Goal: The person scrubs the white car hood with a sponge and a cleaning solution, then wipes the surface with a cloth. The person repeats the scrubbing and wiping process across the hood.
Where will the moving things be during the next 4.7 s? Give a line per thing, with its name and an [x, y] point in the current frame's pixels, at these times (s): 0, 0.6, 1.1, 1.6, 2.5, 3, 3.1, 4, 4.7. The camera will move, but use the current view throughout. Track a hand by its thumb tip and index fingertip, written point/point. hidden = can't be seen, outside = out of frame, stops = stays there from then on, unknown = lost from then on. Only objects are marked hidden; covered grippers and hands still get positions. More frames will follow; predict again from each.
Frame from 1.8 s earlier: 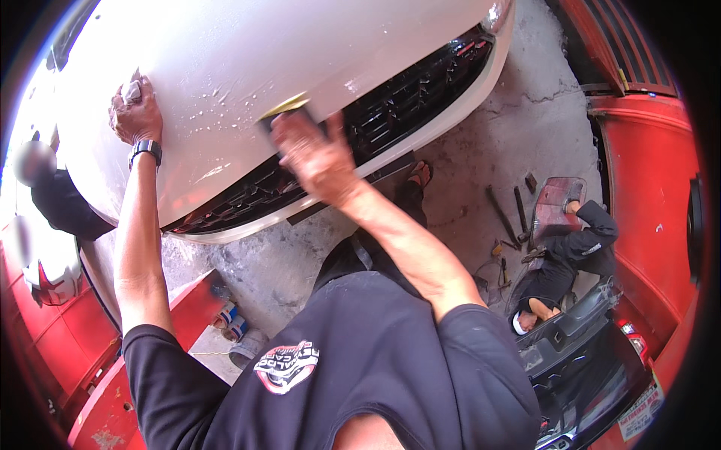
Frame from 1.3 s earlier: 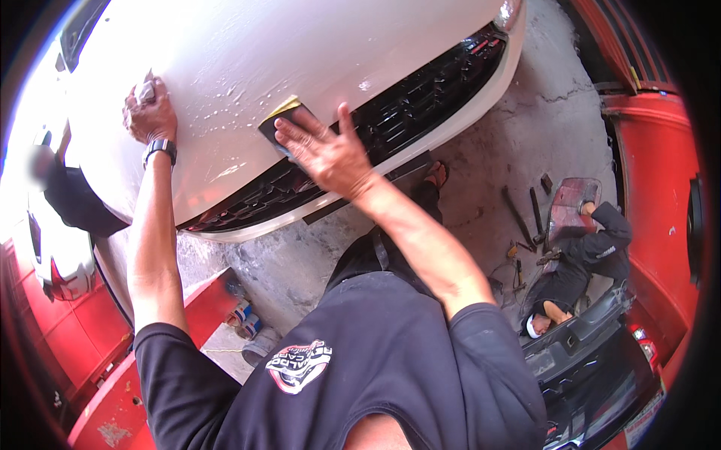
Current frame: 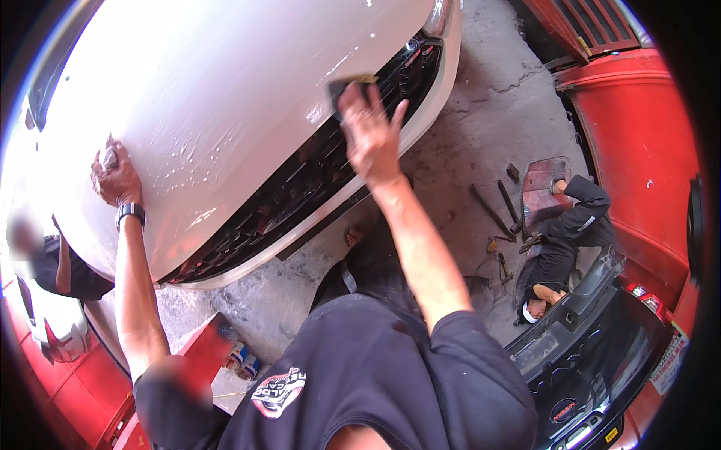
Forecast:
black and yellow sponge pad: [353, 96] [457, 11] [395, 35] [369, 33] [375, 9] [400, 6] [354, 56] [313, 4] [264, 39]
crumpled white cloth: [109, 156] [113, 146] [118, 135] [117, 137] [123, 130] [118, 142] [118, 148] [121, 150] [120, 143]
left hand: [118, 141]/[99, 153] [123, 132]/[104, 143] [129, 123]/[107, 132] [126, 125]/[106, 134] [132, 118]/[109, 125] [126, 131]/[108, 139] [125, 137]/[107, 144] [127, 138]/[110, 144] [127, 132]/[110, 137]
right hand: [348, 124]/[342, 97] [444, 15]/[446, 3] [378, 63]/[379, 38] [348, 58]/[358, 31] [351, 28]/[357, 8] [383, 19]/[393, 2] [348, 79]/[348, 53] [302, 30]/[302, 4] [270, 65]/[248, 50]

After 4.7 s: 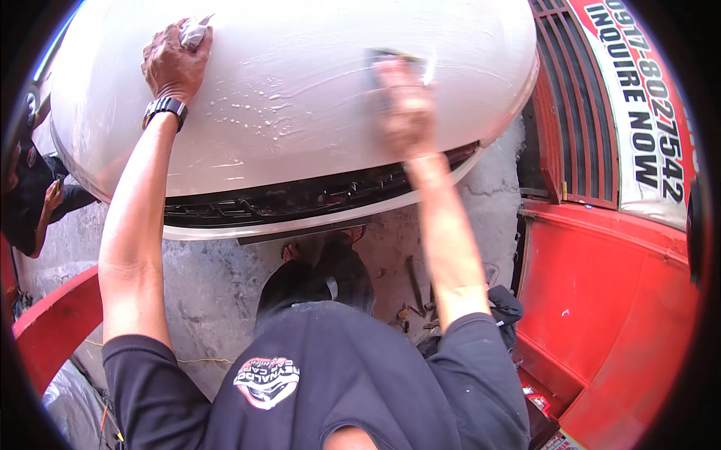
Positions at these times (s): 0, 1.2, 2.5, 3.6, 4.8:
black and yellow sponge pad: [395, 70] [371, 102] [519, 90] [516, 82] [486, 90]
right hand: [381, 90]/[377, 66] [343, 126]/[364, 98] [505, 90]/[513, 84] [517, 68]/[521, 53] [473, 94]/[486, 83]

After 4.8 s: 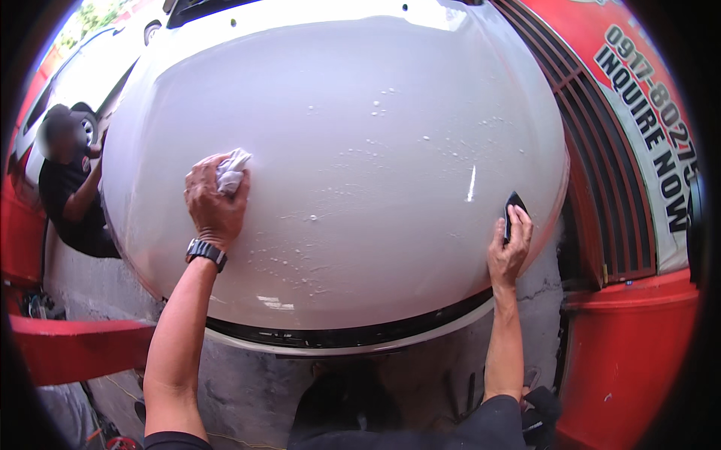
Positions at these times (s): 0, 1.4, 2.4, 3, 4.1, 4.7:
black and yellow sponge pad: [515, 214] [523, 213] [351, 267] [514, 208] [399, 277] [446, 265]
crumpled white cloth: [231, 171] [235, 159] [231, 160] [240, 152] [223, 157] [217, 159]
left hand: [242, 172]/[226, 158] [249, 157]/[228, 143] [244, 161]/[221, 143] [254, 155]/[229, 136] [240, 157]/[213, 139] [235, 159]/[210, 143]
right hand: [502, 221]/[514, 206] [504, 212]/[519, 197] [368, 285]/[373, 257] [496, 220]/[508, 205] [375, 297]/[393, 275] [432, 288]/[441, 267]

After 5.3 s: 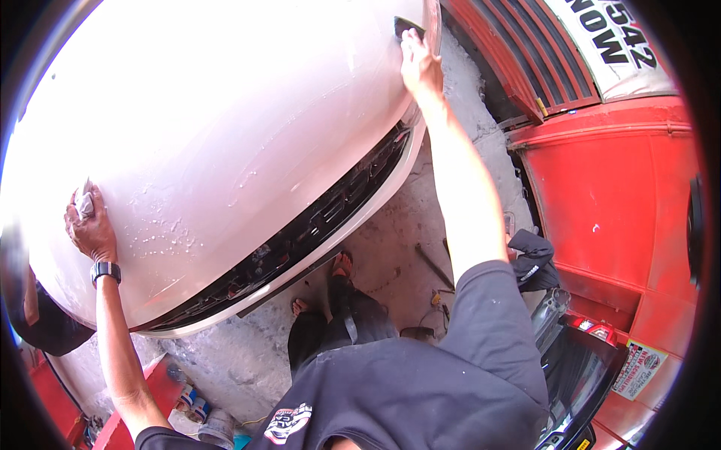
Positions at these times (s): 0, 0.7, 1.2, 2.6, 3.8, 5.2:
black and yellow sponge pad: [409, 33] [416, 13] [315, 60] [268, 99] [261, 84] [265, 88]
crumpled white cloth: [85, 201] [85, 202] [84, 206] [87, 199] [92, 185] [89, 188]
left hand: [93, 189]/[76, 191] [91, 193]/[76, 193] [91, 195]/[74, 194] [94, 190]/[77, 190] [100, 177]/[82, 176] [97, 180]/[79, 179]
right hand: [405, 45]/[407, 33] [418, 12]/[424, 1] [323, 81]/[306, 62] [276, 118]/[270, 91] [255, 112]/[251, 85] [270, 105]/[250, 92]

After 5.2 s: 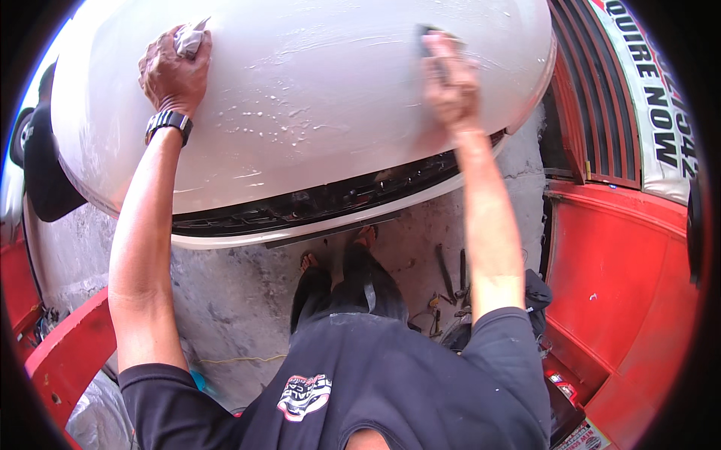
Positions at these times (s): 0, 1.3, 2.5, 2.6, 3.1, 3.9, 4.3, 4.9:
black and yellow sponge pad: [437, 45] [352, 55] [385, 82] [355, 108] [370, 140] [528, 85] [529, 57] [432, 50]
crumpled white cloth: [190, 39] [184, 46] [177, 47] [177, 47] [176, 48] [192, 41] [187, 47] [192, 41]
left hand: [206, 35]/[182, 27] [203, 42]/[177, 35] [199, 38]/[171, 32] [198, 40]/[169, 35] [193, 41]/[166, 35] [204, 36]/[178, 31] stops
right hand: [433, 61]/[422, 40] [351, 73]/[346, 52] [415, 74]/[438, 59] [360, 118]/[378, 91] [376, 147]/[383, 119] [505, 78]/[514, 69] [507, 53]/[517, 47] [397, 59]/[418, 38]

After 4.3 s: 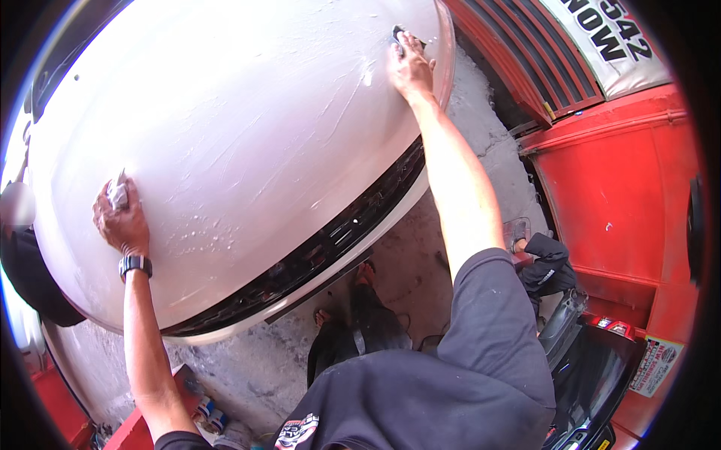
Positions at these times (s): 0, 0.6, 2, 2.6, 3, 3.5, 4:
black and yellow sponge pad: [407, 42] [300, 101] [318, 93] [245, 194] [286, 122] [226, 160] [231, 178]
right hand: [382, 53]/[392, 39] [274, 128]/[285, 96] [307, 123]/[310, 93] [254, 203]/[248, 168] [275, 152]/[280, 117] [233, 166]/[228, 137] [248, 185]/[234, 157]

